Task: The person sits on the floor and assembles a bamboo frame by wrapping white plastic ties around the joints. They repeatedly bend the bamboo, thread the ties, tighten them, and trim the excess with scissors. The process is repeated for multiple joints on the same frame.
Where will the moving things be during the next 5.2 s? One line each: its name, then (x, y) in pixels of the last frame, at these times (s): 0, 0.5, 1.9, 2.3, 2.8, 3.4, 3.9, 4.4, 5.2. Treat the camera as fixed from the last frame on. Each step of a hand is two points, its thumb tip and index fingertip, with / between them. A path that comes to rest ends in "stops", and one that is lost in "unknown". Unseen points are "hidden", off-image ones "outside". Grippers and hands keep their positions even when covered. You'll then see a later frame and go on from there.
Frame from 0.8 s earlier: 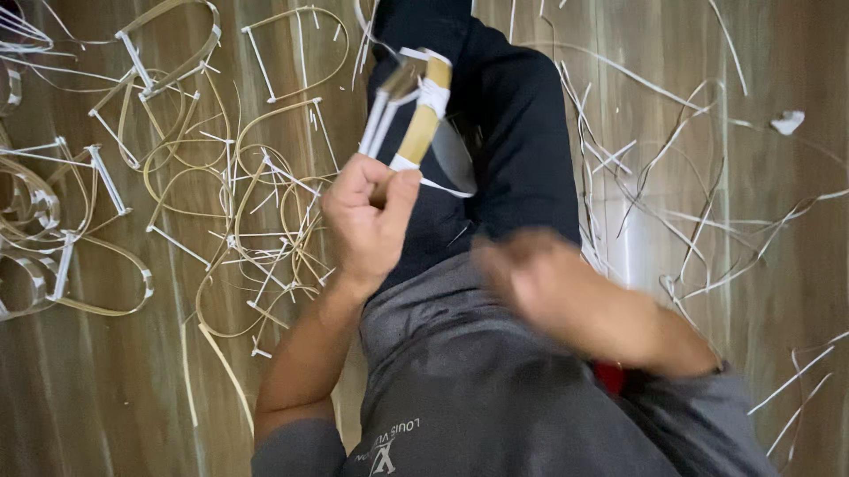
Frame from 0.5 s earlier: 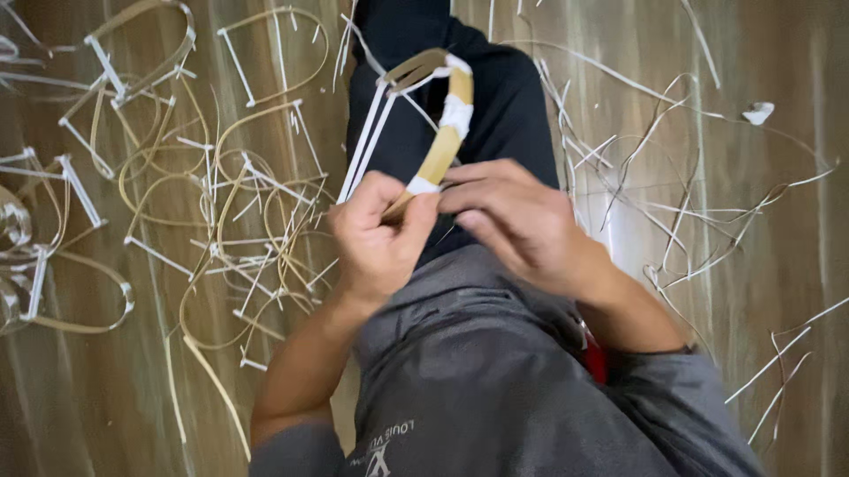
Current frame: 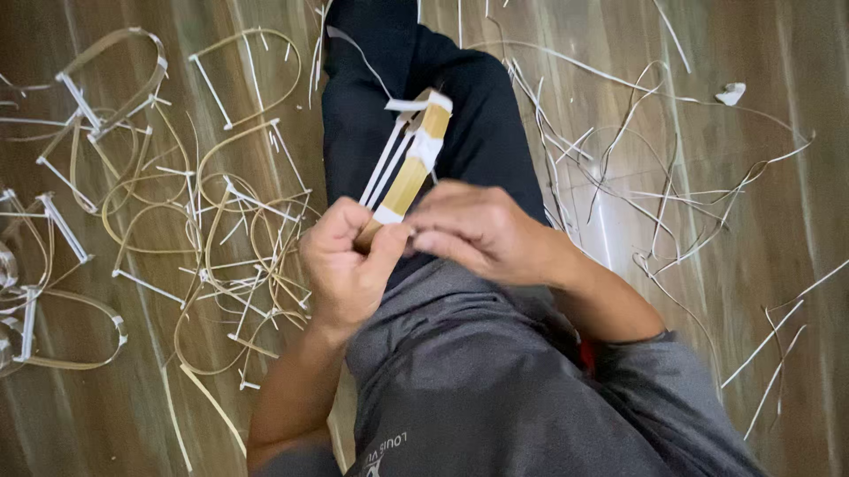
D-shaped bamboo frame with white bindings: (417, 162) (546, 299) (375, 160) (345, 118) (397, 158) (380, 112) (412, 167) (403, 162) (429, 156)
white plastic tie: (409, 228) hidden (375, 228) (399, 239) (397, 227) (404, 242) (419, 235) (411, 217) (373, 211)
left hand: (398, 225)/(379, 245) (485, 318)/(483, 328) (354, 222)/(355, 233) (368, 218)/(362, 225) (365, 214)/(367, 242) (386, 217)/(384, 222) (387, 235)/(388, 247) (377, 232)/(382, 247) (401, 227)/(411, 224)
right hand: (419, 241)/(402, 224) (421, 217)/(399, 210) (405, 249)/(404, 248) (428, 260)/(423, 259) (419, 239)/(421, 238) (424, 272)/(424, 270) (442, 246)/(441, 245) (434, 213)/(432, 216) (451, 249)/(449, 189)

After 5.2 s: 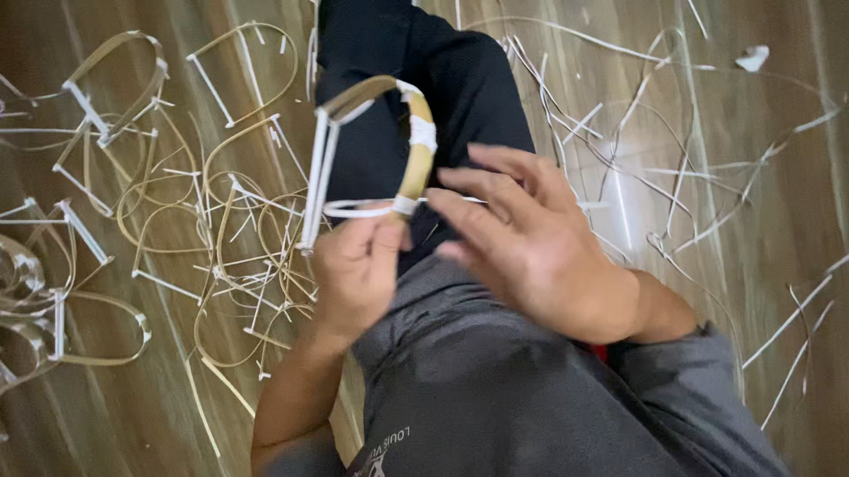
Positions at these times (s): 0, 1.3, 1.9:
D-shaped bamboo frame with white bindings: (417, 148) (346, 182) (311, 212)
white plastic tie: (361, 209) (349, 254) (308, 234)
left hand: (391, 225)/(402, 221) (313, 244)/(322, 266) (243, 224)/(251, 220)
right hand: (438, 249)/(431, 187) (377, 260)/(374, 258) (360, 269)/(358, 265)

